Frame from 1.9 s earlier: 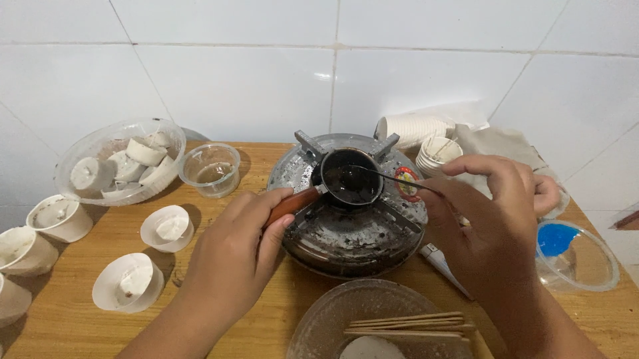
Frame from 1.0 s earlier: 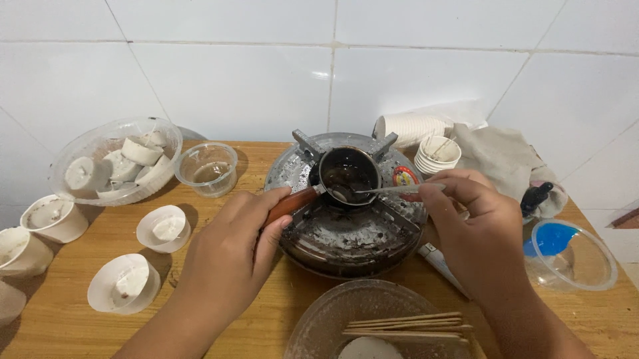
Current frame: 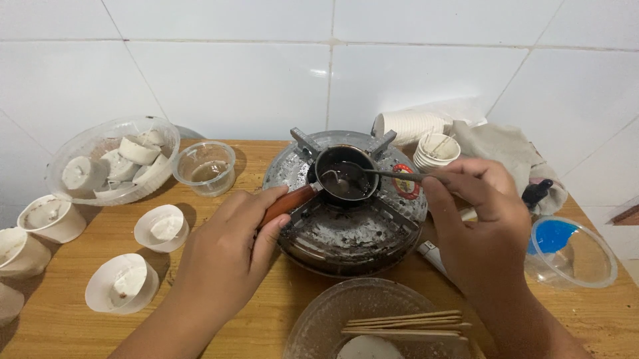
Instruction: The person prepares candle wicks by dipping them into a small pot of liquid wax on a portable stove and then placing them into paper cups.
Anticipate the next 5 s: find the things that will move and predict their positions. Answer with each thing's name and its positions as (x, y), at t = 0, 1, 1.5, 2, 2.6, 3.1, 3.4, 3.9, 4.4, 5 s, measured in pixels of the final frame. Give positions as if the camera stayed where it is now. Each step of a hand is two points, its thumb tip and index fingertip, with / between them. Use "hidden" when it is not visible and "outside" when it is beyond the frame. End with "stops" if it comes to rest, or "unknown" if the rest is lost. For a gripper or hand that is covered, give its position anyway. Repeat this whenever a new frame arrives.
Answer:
small black pot with wooden handle: (340, 178) (342, 178) (342, 177) (340, 177) (336, 162) (341, 175) stops
long metal spoon: (391, 174) (396, 185) (386, 194) (393, 185) (395, 175) (394, 184) (389, 183) (387, 189) (390, 183) (401, 181)
right hand: (431, 183)/(426, 187) (424, 193)/(420, 196) (403, 203)/(401, 200) (418, 191)/(407, 193) (427, 189)/(421, 186) (412, 192)/(408, 195) (409, 195)/(408, 194) (425, 193)/(421, 195) (411, 193)/(409, 192) (439, 183)/(432, 186)

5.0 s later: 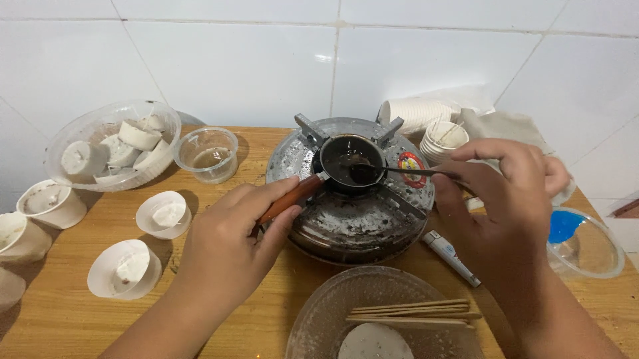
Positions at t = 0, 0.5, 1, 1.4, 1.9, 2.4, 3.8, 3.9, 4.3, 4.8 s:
long metal spoon: (405, 171) (399, 165) (397, 163) (394, 161) (396, 157) (406, 159) (399, 172) (400, 170) (394, 172) (403, 159)
right hand: (445, 173)/(438, 176) (430, 170)/(425, 174) (418, 167)/(426, 183) (418, 168)/(425, 182) (439, 162)/(441, 176) (441, 168)/(440, 188) (421, 176)/(422, 184) (429, 173)/(427, 189) (436, 170)/(423, 180) (446, 165)/(442, 165)

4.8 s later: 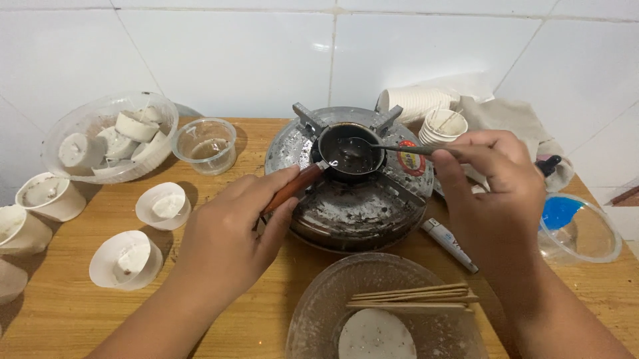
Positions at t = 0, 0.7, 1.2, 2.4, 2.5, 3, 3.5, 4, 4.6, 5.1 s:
long metal spoon: (399, 149) (392, 154) (398, 144) (389, 157) (388, 158) (393, 149) (399, 146) (405, 139) (392, 155) (387, 152)
white string candle wick: hidden hidden (339, 144) (330, 157) (330, 158) (333, 147) (342, 148) (339, 158) (339, 158) (333, 155)
right hand: (442, 154)/(438, 153) (426, 141)/(419, 164) (447, 132)/(429, 147) (426, 148)/(407, 164) (429, 155)/(409, 160) (439, 146)/(417, 154) (446, 145)/(430, 150) (449, 139)/(444, 157) (431, 141)/(437, 175) (433, 144)/(420, 153)

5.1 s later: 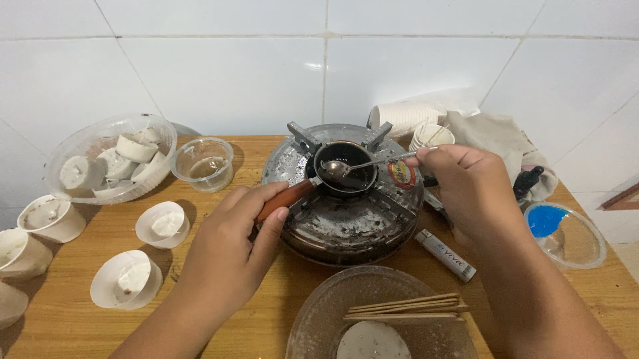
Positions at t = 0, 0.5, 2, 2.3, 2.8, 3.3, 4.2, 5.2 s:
long metal spoon: (378, 162) (381, 163) (385, 169) (398, 161) (408, 162) (408, 162) (420, 151) (487, 138)
white string candle wick: (326, 167) hidden (327, 169) (331, 158) (341, 160) (341, 161) (351, 150) (430, 136)
right hand: (422, 153)/(410, 162) (425, 154)/(427, 180) (434, 163)/(421, 171) (451, 158)/(439, 162) (461, 159)/(450, 156) (464, 157)/(453, 154) (476, 149)/(472, 149) (546, 136)/(525, 144)

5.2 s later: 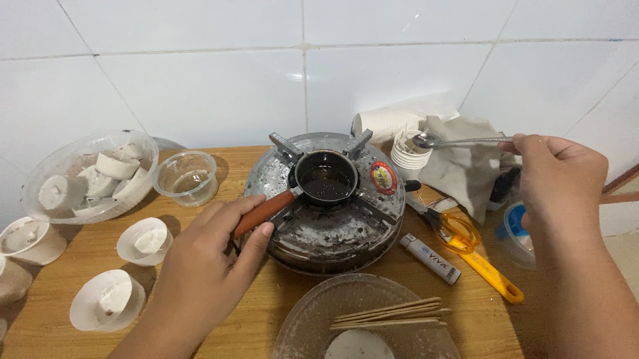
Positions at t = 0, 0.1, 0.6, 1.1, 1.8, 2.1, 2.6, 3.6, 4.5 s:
long metal spoon: (466, 140) (468, 139) (477, 135) (483, 131) (441, 138) (379, 167) (368, 182) stops
right hand: (520, 136)/(501, 145) (521, 136)/(500, 149) (539, 132)/(520, 137) (549, 127)/(528, 134) (501, 137)/(493, 153) (424, 167)/(408, 172) (389, 187)/(393, 193) (434, 169)/(428, 150) (433, 158)/(433, 154)

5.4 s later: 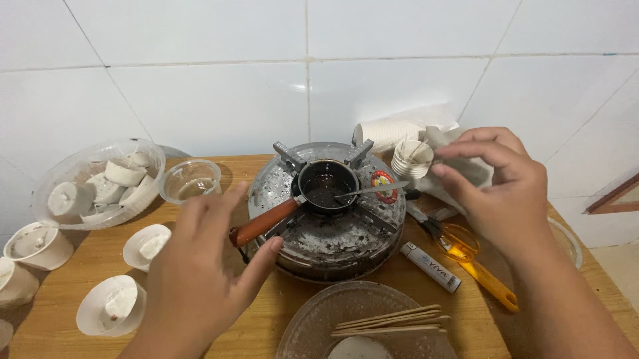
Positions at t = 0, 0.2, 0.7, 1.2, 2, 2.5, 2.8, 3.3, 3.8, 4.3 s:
left hand: (276, 243)/(242, 184) (291, 258)/(262, 206) (330, 294)/(323, 260) (323, 283)/(296, 234) (306, 288)/(297, 238) (325, 289)/(326, 282) (322, 291)/(323, 304) (354, 316)/(347, 292) (347, 306)/(337, 300) (342, 304)/(336, 299)
right hand: (434, 168)/(440, 155) (422, 212)/(427, 192) (374, 286)/(370, 262) (370, 285)/(365, 265) (411, 271)/(385, 221) (334, 308)/(344, 307) (333, 309)/(350, 310) (353, 287)/(359, 285) (358, 287)/(367, 289) (363, 292)/(373, 293)

